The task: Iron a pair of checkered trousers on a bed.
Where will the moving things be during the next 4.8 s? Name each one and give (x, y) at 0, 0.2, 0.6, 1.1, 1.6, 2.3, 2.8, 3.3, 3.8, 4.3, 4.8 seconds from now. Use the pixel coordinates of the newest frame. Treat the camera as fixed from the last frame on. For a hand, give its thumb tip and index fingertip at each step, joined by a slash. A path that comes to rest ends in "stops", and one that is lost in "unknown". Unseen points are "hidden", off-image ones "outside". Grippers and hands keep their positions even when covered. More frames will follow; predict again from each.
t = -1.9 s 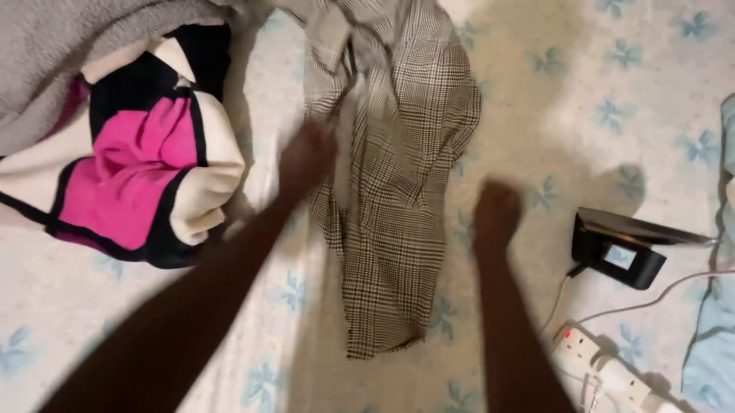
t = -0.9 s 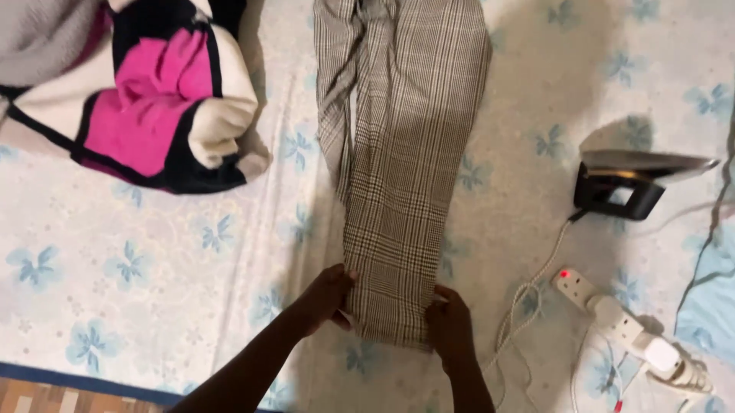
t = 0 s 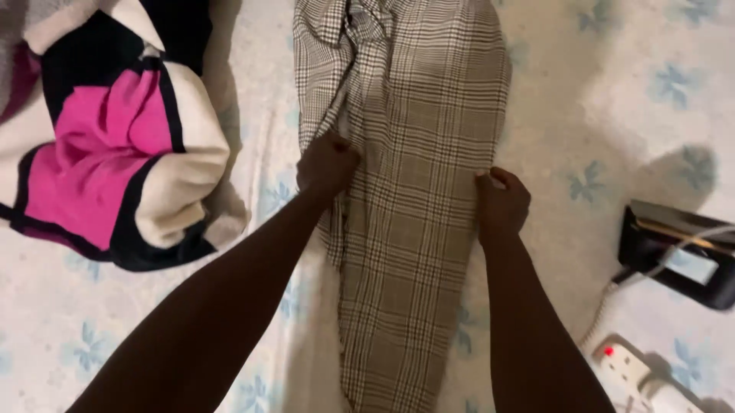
black corded clothes iron: (683, 250) (683, 250) (683, 250) (683, 250) (604, 298) (385, 338) (362, 327) (353, 335) (381, 275) (343, 261) (349, 263)
left hand: (363, 153)/(345, 149) (364, 132)/(354, 133) (417, 257)/(410, 218) (418, 328)/(413, 276) (332, 348)/(330, 311) (238, 250)/(232, 248) (333, 353)/(330, 357) (335, 352)/(330, 362) (328, 364)/(328, 368) (344, 208)/(332, 228) (346, 208)/(325, 229)
right hand: (478, 173)/(490, 175) (494, 155)/(497, 163) (455, 195)/(504, 180) (555, 271)/(585, 292) (620, 306)/(616, 316) (380, 317)/(406, 326) (354, 321)/(382, 323) (350, 315)/(381, 316) (372, 259)/(394, 270) (341, 246)/(364, 247) (351, 253)/(377, 250)

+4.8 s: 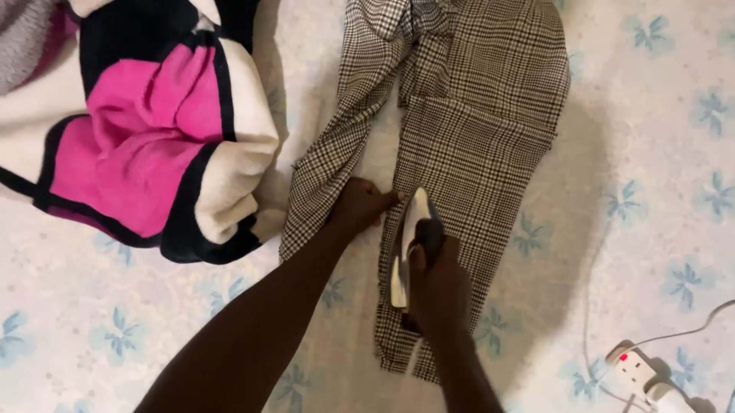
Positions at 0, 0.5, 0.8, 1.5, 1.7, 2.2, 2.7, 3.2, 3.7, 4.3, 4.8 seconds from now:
black corded clothes iron: (416, 252) (442, 275) (502, 200) (516, 239) (476, 292) (450, 292) (450, 267) (411, 260) (403, 217) (394, 213) (455, 166)
left hand: (403, 194)/(377, 214) (414, 214)/(402, 212) (441, 213)/(440, 169) (451, 207)/(451, 161) (431, 246)/(430, 197) (401, 350)/(393, 296) (401, 366)/(401, 314) (388, 186)/(400, 159) (383, 173)/(387, 138) (384, 178)/(390, 145) (387, 182)/(394, 146)
right hand: (420, 243)/(442, 240) (452, 258)/(476, 255) (507, 187)/(528, 192) (523, 232)/(545, 238) (483, 287)/(503, 289) (448, 292)/(465, 287) (446, 256)/(468, 247) (408, 260)/(426, 248) (406, 207)/(424, 203) (396, 205)/(415, 200) (461, 160)/(481, 161)

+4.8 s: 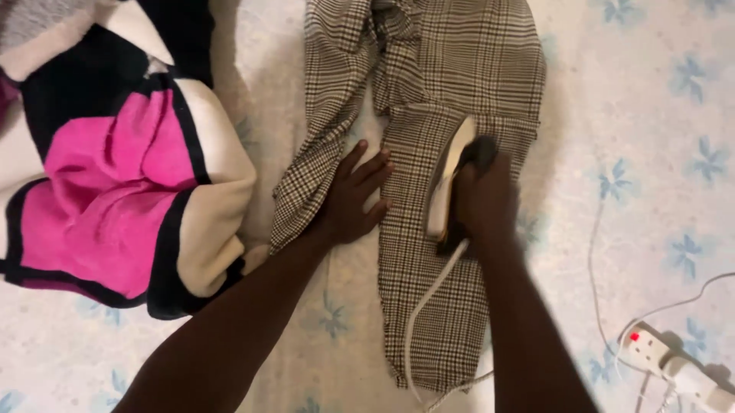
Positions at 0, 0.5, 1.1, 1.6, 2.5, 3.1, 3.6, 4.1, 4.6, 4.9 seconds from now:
checkered trousers: (427, 138) (427, 138) (427, 138) (427, 138) (427, 138) (427, 138) (427, 138) (440, 179) (445, 199) (432, 204)
black corded clothes iron: (459, 181) (502, 177) (492, 235) (475, 350) (727, 228) outside (720, 244) stops
left hand: (388, 203)/(391, 166) (390, 203)/(395, 167) (470, 197)/(478, 157) (469, 248)/(476, 205) (515, 283)/(506, 236) (536, 365)/(521, 344) (484, 340)/(476, 336) (398, 369)/(384, 365) outside (383, 337)/(368, 322)
right hand: (465, 173)/(486, 171) (510, 165)/(533, 164) (497, 222)/(520, 225) (479, 333)/(500, 336) (709, 248)/(733, 244) (704, 234)/(729, 236) (605, 303)/(615, 299) (451, 408)/outside outside (596, 301)/(624, 303)

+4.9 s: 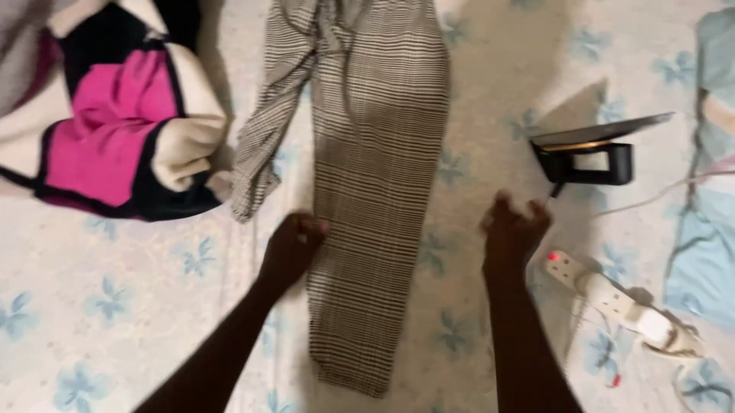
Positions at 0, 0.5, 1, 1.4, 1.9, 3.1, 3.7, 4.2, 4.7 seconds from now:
checkered trousers: (370, 155) (370, 155) (371, 98) (329, 100) (316, 102) (356, 64) (364, 70) (364, 70) (376, 101)
black corded clothes iron: (591, 153) (592, 127) (348, 164) (348, 112) (329, 95) (369, 141) (536, 103) (535, 121) (541, 130)
left hand: (322, 233)/(314, 228) (245, 117)/(266, 136) (309, 106)/(294, 123) (305, 112)/(295, 130) (300, 112)/(293, 126) (309, 83)/(297, 92) (376, 123)/(373, 103) (382, 127)/(379, 99) (363, 117)/(351, 87)
right hand: (495, 201)/(526, 208) (584, 145)/(599, 158) (334, 151)/(361, 155) (335, 89)/(358, 98) (314, 66)/(332, 75) (430, 62)/(435, 79) (526, 117)/(537, 107) (504, 132)/(528, 124) (448, 114)/(448, 133)

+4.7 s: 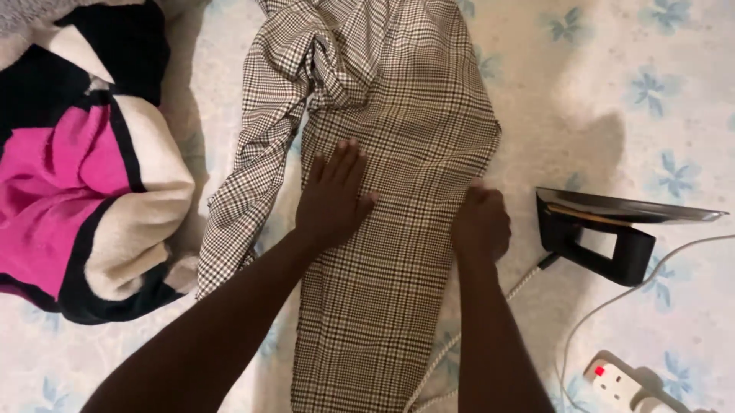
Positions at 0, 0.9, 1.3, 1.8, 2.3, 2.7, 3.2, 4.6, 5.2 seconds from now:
checkered trousers: (390, 178) (366, 170) (366, 170) (366, 170) (366, 170) (366, 170) (366, 170) (366, 170) (359, 219)
black corded clothes iron: (606, 233) (606, 233) (519, 221) (368, 205) (347, 202) (378, 265) (428, 229) (328, 287) (319, 364)
left hand: (374, 193)/(360, 153) (372, 241)/(362, 194) (330, 212)/(323, 176) (289, 200)/(291, 165) (288, 202)/(292, 169) (290, 203)/(294, 170) (291, 202)/(294, 170) (280, 217)/(274, 186) (282, 295)/(272, 296)
right hand: (478, 189)/(475, 208) (534, 268)/(572, 275) (494, 233)/(516, 234) (362, 192)/(389, 193) (346, 175)/(373, 184) (387, 234)/(420, 213) (434, 193)/(464, 180) (323, 270)/(354, 256) (318, 351)/(347, 324)

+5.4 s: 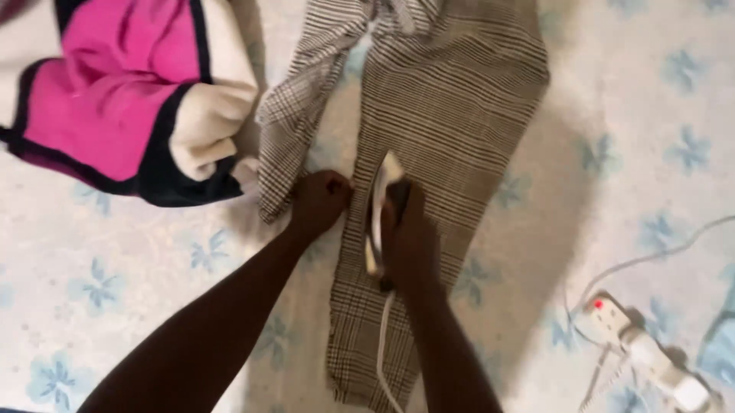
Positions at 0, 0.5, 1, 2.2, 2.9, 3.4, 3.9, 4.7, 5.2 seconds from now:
checkered trousers: (431, 132) (432, 128) (439, 116) (443, 113) (443, 113) (443, 113) (443, 113) (443, 113) (457, 147)
black corded clothes iron: (390, 218) (366, 214) (379, 202) (553, 113) (542, 84) (492, 256) (698, 209) (713, 232) (713, 232)
left hand: (353, 188)/(345, 193) (349, 178)/(347, 183) (353, 171)/(347, 184) (449, 171)/(460, 137) (450, 167)/(453, 128) (447, 180)/(451, 135) (458, 220)/(453, 173) (414, 248)/(434, 230) (385, 366)/(395, 351)
right hand: (383, 207)/(406, 189) (365, 199)/(388, 183) (390, 202)/(415, 189) (555, 94)/(575, 97) (543, 77)/(571, 73) (498, 246)/(514, 249) (640, 220)/(665, 215) (499, 276)/(502, 280) (479, 359)/(479, 325)

